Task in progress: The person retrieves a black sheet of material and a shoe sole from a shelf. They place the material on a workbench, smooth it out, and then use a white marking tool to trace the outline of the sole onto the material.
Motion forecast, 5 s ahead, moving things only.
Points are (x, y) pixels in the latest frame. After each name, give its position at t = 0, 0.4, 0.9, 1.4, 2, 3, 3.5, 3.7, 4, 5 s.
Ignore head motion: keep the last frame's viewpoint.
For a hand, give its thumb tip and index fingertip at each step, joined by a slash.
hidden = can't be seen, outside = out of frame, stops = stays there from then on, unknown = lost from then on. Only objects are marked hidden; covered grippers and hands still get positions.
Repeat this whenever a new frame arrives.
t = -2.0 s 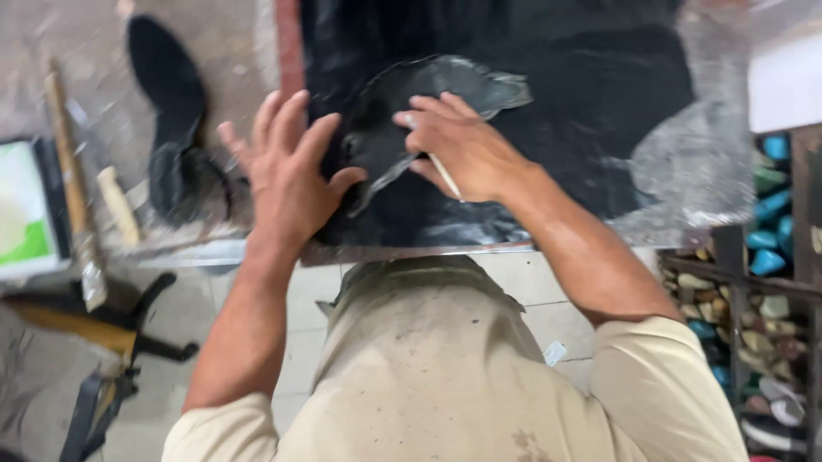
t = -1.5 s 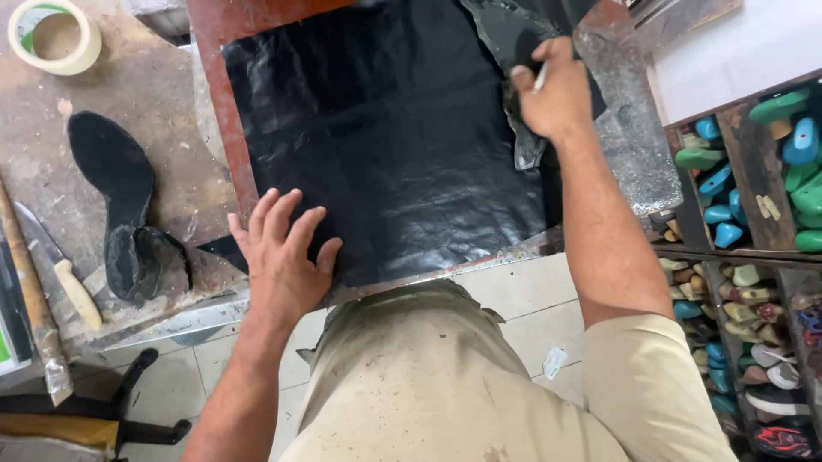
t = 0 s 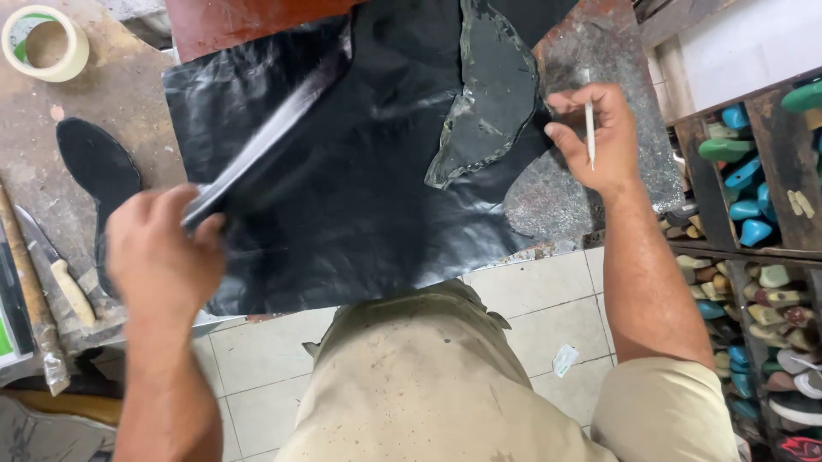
black leather sheet: (366, 148) (351, 143) (351, 143) (351, 143) (351, 143) (366, 161) (350, 154) (360, 127) (389, 155) (485, 128)
dark curved shoe pattern piece: (492, 92) (503, 86) (498, 106) (503, 75) (503, 64) (562, 203) stops
white marking pen: (590, 133) (578, 121) (564, 123) (633, 127) (571, 42) outside outside outside (604, 110) (552, 155)
left hand: (216, 219)/(207, 195) (489, 137)/(504, 91) (488, 167)/(497, 91) (486, 105)/(460, 75) (494, 109)/(468, 121) (328, 283)/(299, 313) (323, 281)/(322, 294) (306, 272)/(296, 279) (263, 255)/(265, 245) (372, 127)/(356, 62)
right hand: (549, 124)/(573, 101) (548, 128)/(563, 104) (536, 131)/(549, 107) (592, 107)/(622, 94) (555, 58)/(546, 28) outside (462, 1)/outside (496, 11)/outside (580, 121)/(577, 103) (514, 165)/(534, 143)

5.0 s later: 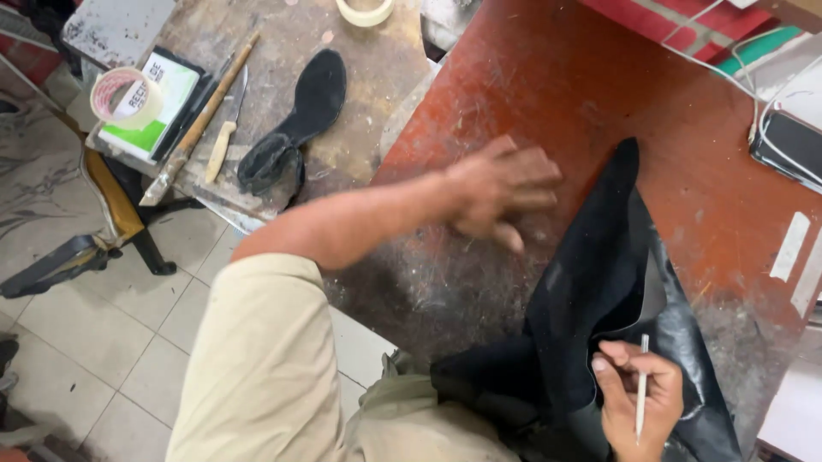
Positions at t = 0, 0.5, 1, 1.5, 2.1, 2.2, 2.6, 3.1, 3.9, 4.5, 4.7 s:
black leather sheet: (604, 314) (615, 302) (608, 301) (589, 304) (603, 316) (613, 314) (573, 297) (519, 244) (526, 212) (530, 243) (530, 249)
dark curved shoe pattern piece: (628, 442) (628, 442) (628, 442) (628, 442) (628, 442) (628, 442) (628, 442) (628, 442) (628, 442) (614, 411) (685, 424)
white marking pen: (641, 388) (650, 379) (654, 382) (657, 382) (753, 450) (741, 428) (710, 391) (735, 378) (668, 179) (686, 419) outside
left hand: (524, 238)/(552, 183) (554, 278)/(579, 244) (528, 278)/(566, 239) (489, 316)/(509, 248) (514, 378)/(515, 295) (533, 373)/(560, 324) (524, 267)/(516, 251) (395, 171)/(367, 151) (402, 221)/(393, 171) (516, 336)/(534, 314) (519, 356)/(545, 336)
right hand: (600, 362)/(634, 364) (608, 355)/(644, 357) (612, 359)/(646, 359) (613, 357)/(650, 359) (719, 403)/(750, 406) (707, 407)/(741, 400) (688, 371)/(708, 374) (696, 355)/(712, 353) (659, 185)/(659, 180) (648, 413)/(665, 400) (732, 439)/(771, 439)

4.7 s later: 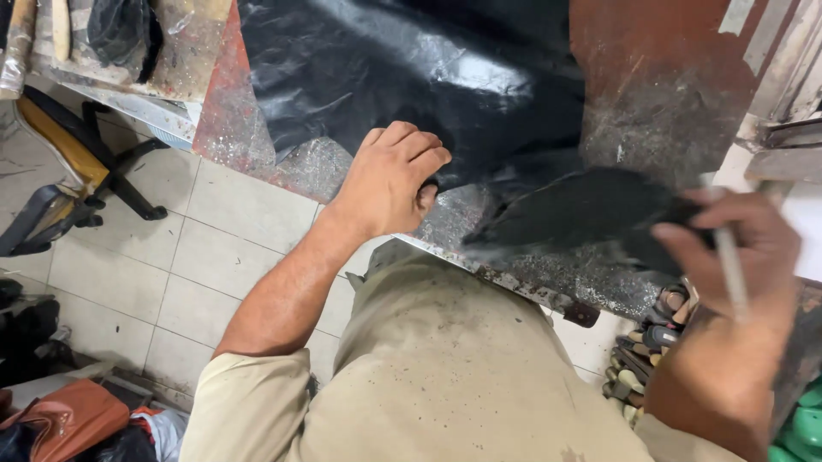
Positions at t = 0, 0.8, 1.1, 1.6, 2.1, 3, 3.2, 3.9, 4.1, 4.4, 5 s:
black leather sheet: (417, 58) (416, 65) outside stops
dark curved shoe pattern piece: (591, 212) (683, 78) (586, 101) (489, 149) (480, 133) (511, 176) (479, 165) (491, 142) (494, 144) (500, 151) (497, 152)
white marking pen: (728, 263) outside (764, 108) (596, 159) (595, 208) (585, 177) (547, 141) (547, 114) (529, 106) (537, 111) (530, 108)
left hand: (424, 186)/(447, 158) (560, 200)/(564, 181) (524, 328)/(542, 286) (445, 191)/(454, 167) (457, 176)/(448, 156) (542, 196)/(460, 160) (540, 198)/(453, 161) (533, 167)/(439, 143) (535, 169)/(443, 143) (547, 179)/(441, 145) (546, 179)/(441, 142)
right hand: (663, 231)/(701, 220) outside (599, 113)/(640, 86) (545, 173)/(571, 143) (561, 198)/(579, 192) (554, 193)/(557, 175) (541, 182)/(521, 142) (563, 166)/(523, 124) (555, 155)/(505, 121) (563, 163)/(516, 126) (555, 161)/(509, 124)

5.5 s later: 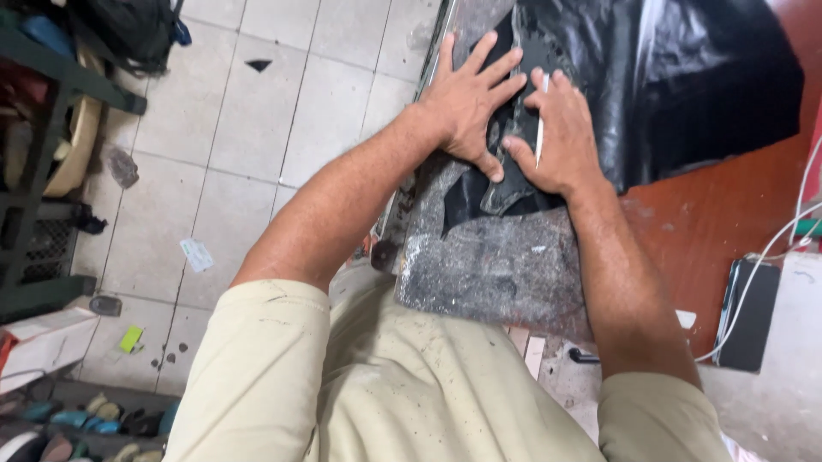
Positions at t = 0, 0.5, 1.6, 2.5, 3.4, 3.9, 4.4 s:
dark curved shoe pattern piece: (529, 103) (539, 93) (535, 98) (538, 86) (536, 98) (530, 98) (543, 99)
left hand: (501, 183)/(527, 75) (529, 88)/(531, 48) (533, 82)/(536, 37) (538, 88)/(537, 25) (528, 92)/(530, 20) unknown

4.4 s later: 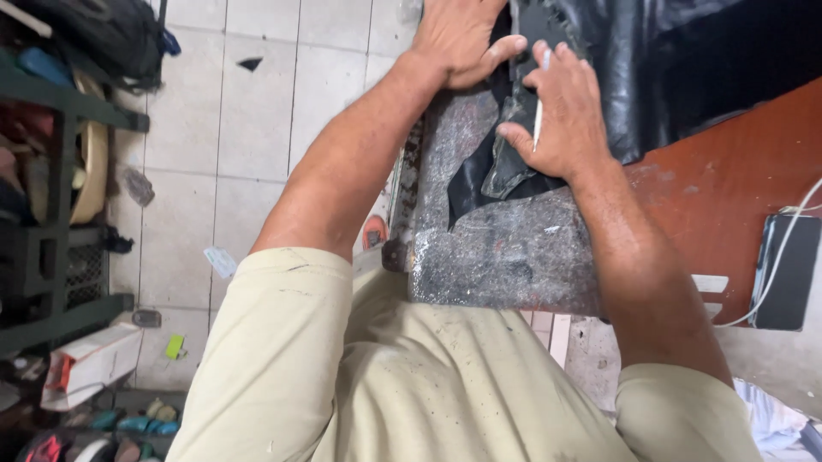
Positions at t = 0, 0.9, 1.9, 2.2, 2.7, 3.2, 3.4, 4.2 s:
dark curved shoe pattern piece: (539, 71) (542, 83) (552, 91) (546, 95) (550, 91) stops
white marking pen: (539, 103) (583, 133) (517, 205) (512, 218) (505, 195) (495, 195) stops
right hand: (499, 130)/(527, 82) (546, 141)/(576, 105) (491, 211)/(502, 193) (484, 229)/(497, 205) (464, 219)/(493, 176) (448, 212)/(487, 184) (449, 211)/(485, 179) (450, 218)/(489, 180)

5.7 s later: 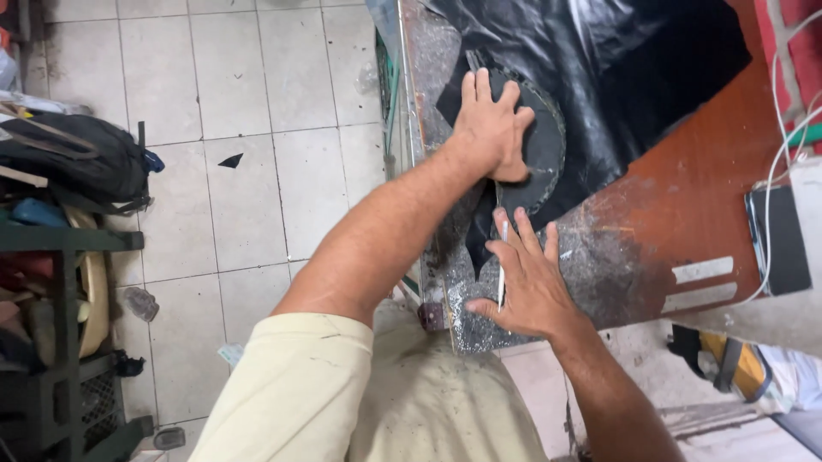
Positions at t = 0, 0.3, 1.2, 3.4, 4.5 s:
left hand: (531, 170)/(525, 117) (528, 174)/(526, 114) (518, 128)/(504, 98) (489, 117)/(497, 100) (534, 160)/(516, 81)

